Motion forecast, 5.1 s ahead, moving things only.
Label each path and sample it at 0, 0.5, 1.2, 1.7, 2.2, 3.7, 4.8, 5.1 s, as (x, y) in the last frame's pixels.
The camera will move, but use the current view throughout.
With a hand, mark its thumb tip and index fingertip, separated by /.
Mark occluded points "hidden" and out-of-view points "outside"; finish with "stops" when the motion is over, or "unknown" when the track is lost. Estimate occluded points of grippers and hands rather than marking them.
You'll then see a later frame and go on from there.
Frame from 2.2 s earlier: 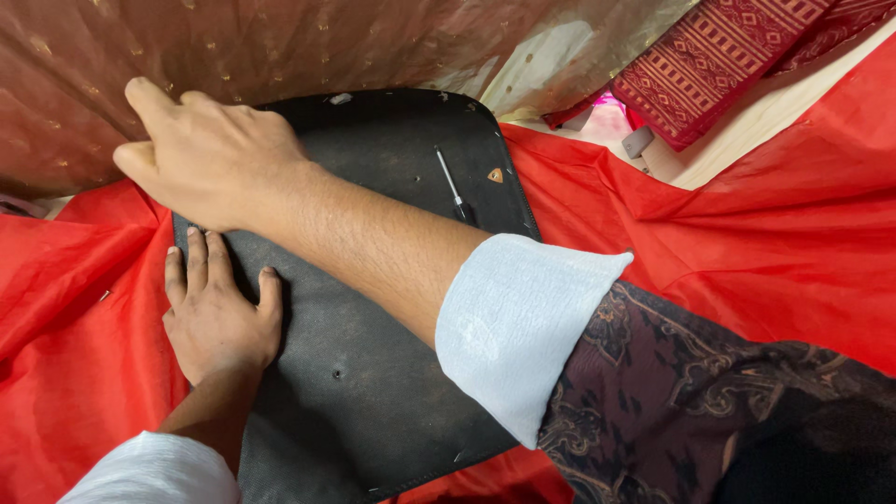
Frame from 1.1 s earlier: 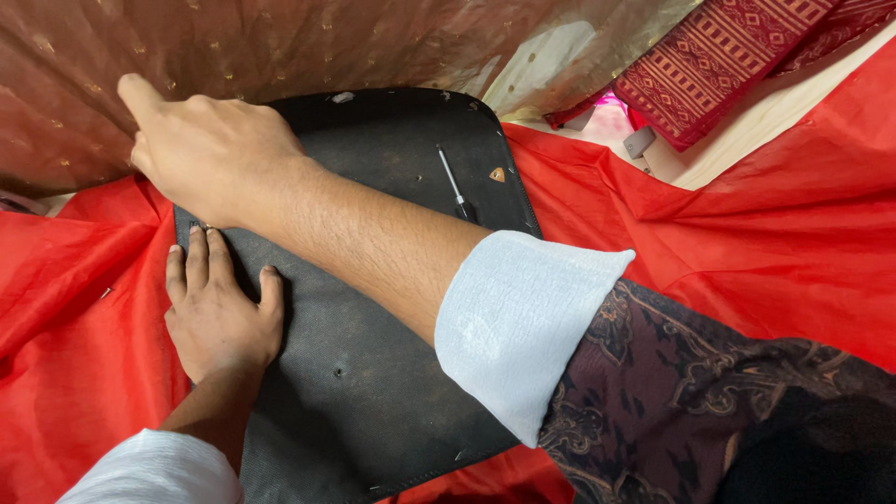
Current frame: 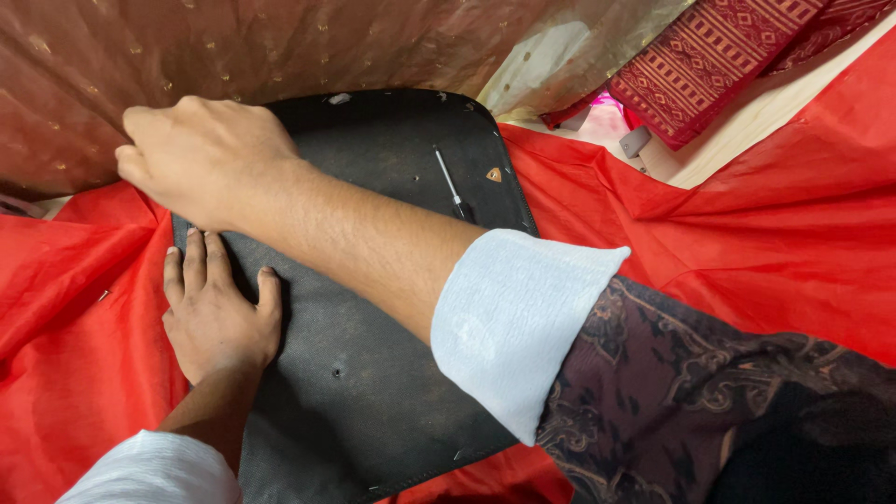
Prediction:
left hand: (268, 271)/(204, 229) (268, 271)/(205, 230) (271, 272)/(207, 230) (286, 278)/(222, 232) (292, 326)/(283, 281) (292, 328)/(253, 247) (292, 330)/(228, 217) (290, 332)/(218, 218)
right hand: (127, 145)/(152, 141) (164, 147)/(179, 111) (198, 171)/(214, 140) (180, 202)/(189, 164) (158, 238)/(171, 200) (148, 206)/(174, 175) (173, 199)/(182, 162) (165, 183)/(188, 160)

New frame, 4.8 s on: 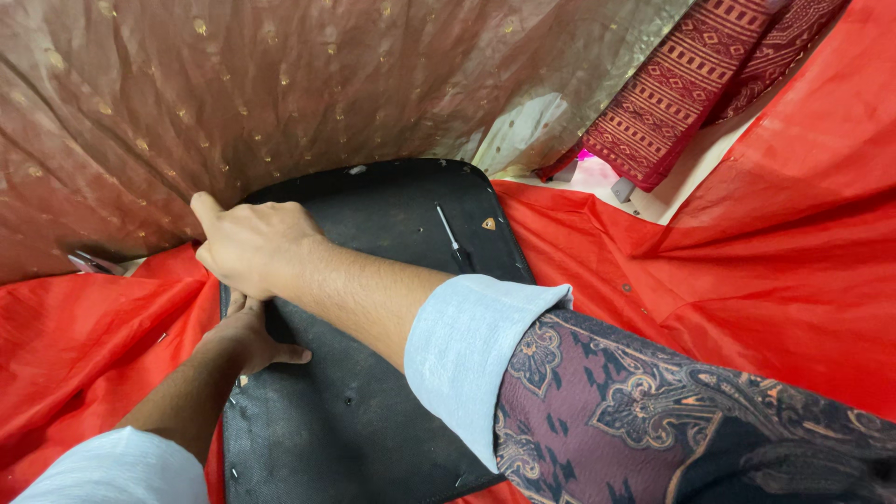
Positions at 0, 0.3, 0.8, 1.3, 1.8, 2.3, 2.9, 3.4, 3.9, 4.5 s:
right hand: (213, 248)/(222, 219) (208, 234)/(226, 218) (212, 233)/(232, 214) (202, 239)/(216, 216) (196, 240)/(200, 210) (199, 230)/(204, 204) (194, 240)/(205, 209) (198, 231)/(209, 206) (206, 239)/(216, 213) (209, 235)/(217, 213)

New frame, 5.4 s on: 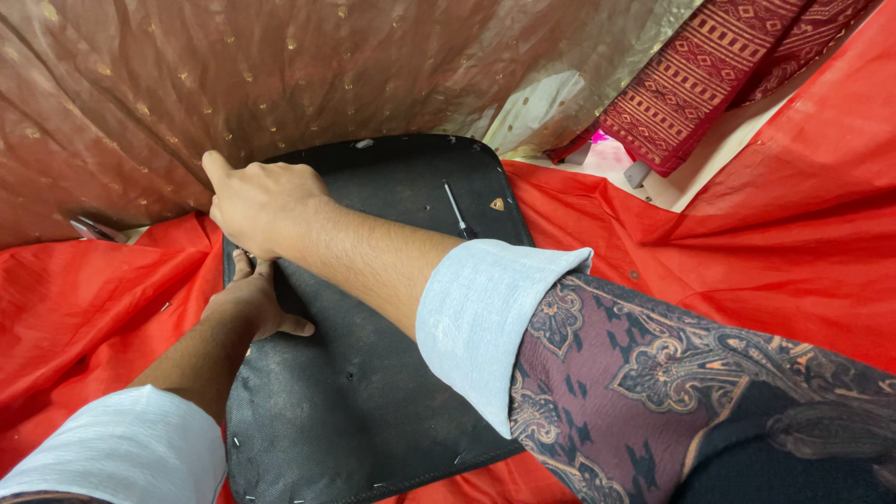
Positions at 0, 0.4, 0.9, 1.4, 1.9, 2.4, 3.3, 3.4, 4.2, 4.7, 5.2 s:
right hand: (222, 202)/(232, 179) (220, 206)/(232, 183) (204, 205)/(219, 186) (195, 197)/(217, 181) (209, 202)/(224, 184) (219, 207)/(230, 186) (222, 206)/(243, 198) (237, 198)/(261, 201) (218, 202)/(234, 174) (211, 207)/(225, 182) (201, 201)/(221, 184)

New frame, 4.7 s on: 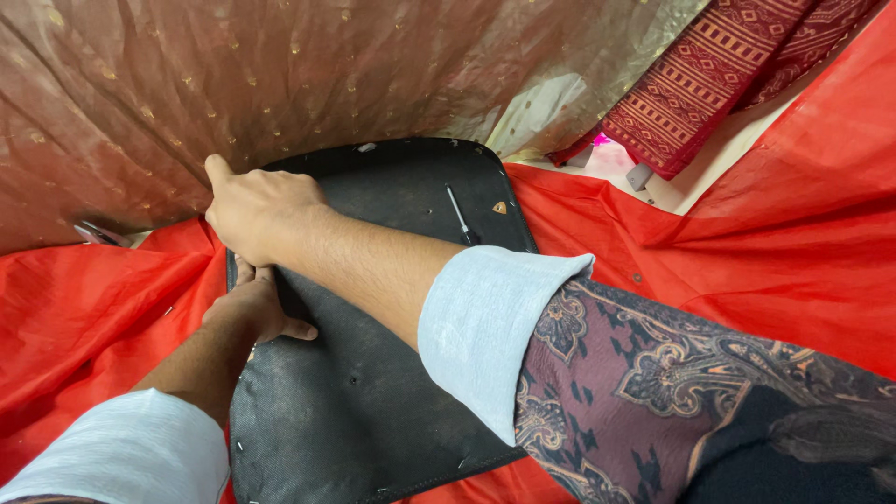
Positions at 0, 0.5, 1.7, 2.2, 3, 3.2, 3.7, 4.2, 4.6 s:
left hand: (315, 346)/(261, 237) (312, 348)/(268, 252) (315, 345)/(261, 240) (314, 345)/(267, 244) (313, 345)/(255, 247) (314, 343)/(277, 254) (314, 344)/(267, 253) (316, 345)/(255, 238) (315, 344)/(257, 240)
right hand: (215, 211)/(229, 186) (204, 205)/(224, 188) (216, 202)/(235, 187) (225, 201)/(248, 197) (234, 207)/(247, 194) (218, 219)/(225, 199) (222, 203)/(231, 183) (222, 206)/(239, 188) (216, 208)/(235, 191)

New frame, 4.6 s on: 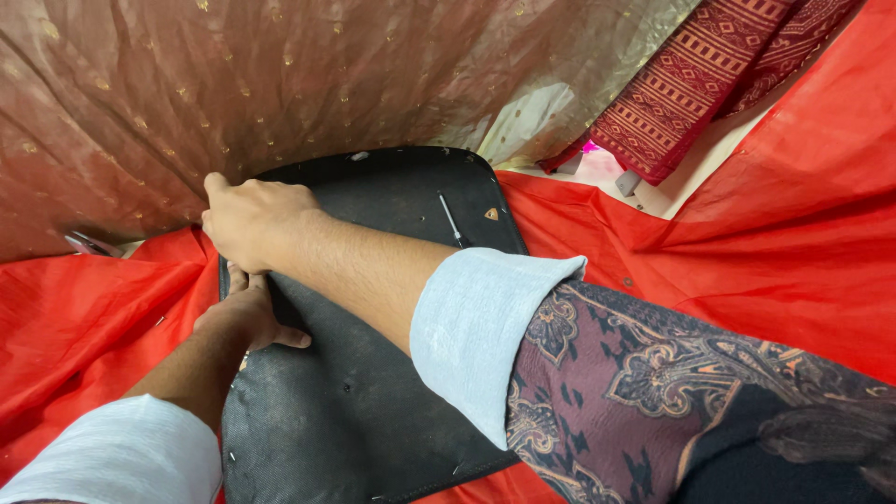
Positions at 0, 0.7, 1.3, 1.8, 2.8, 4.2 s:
right hand: (208, 217)/(227, 200) (209, 228)/(222, 204) (206, 217)/(225, 200) (205, 227)/(217, 200) (215, 212)/(234, 193) (351, 325)/(331, 309)

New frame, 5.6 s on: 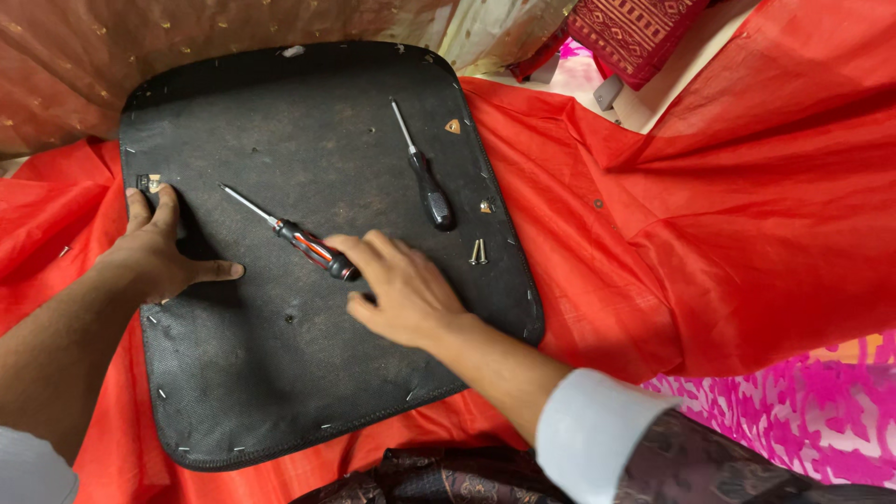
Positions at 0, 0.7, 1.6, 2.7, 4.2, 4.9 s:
silver screw: (475, 252) (475, 252) (470, 233) (459, 239) stops
silver screw: (483, 251) (483, 251) (488, 233) (481, 160) hidden hidden
right hand: (356, 296)/(333, 241) (491, 242)/(502, 225) (472, 233)/(473, 225) (475, 146)/(480, 141) (452, 101)/(451, 97) (443, 114)/(447, 105)

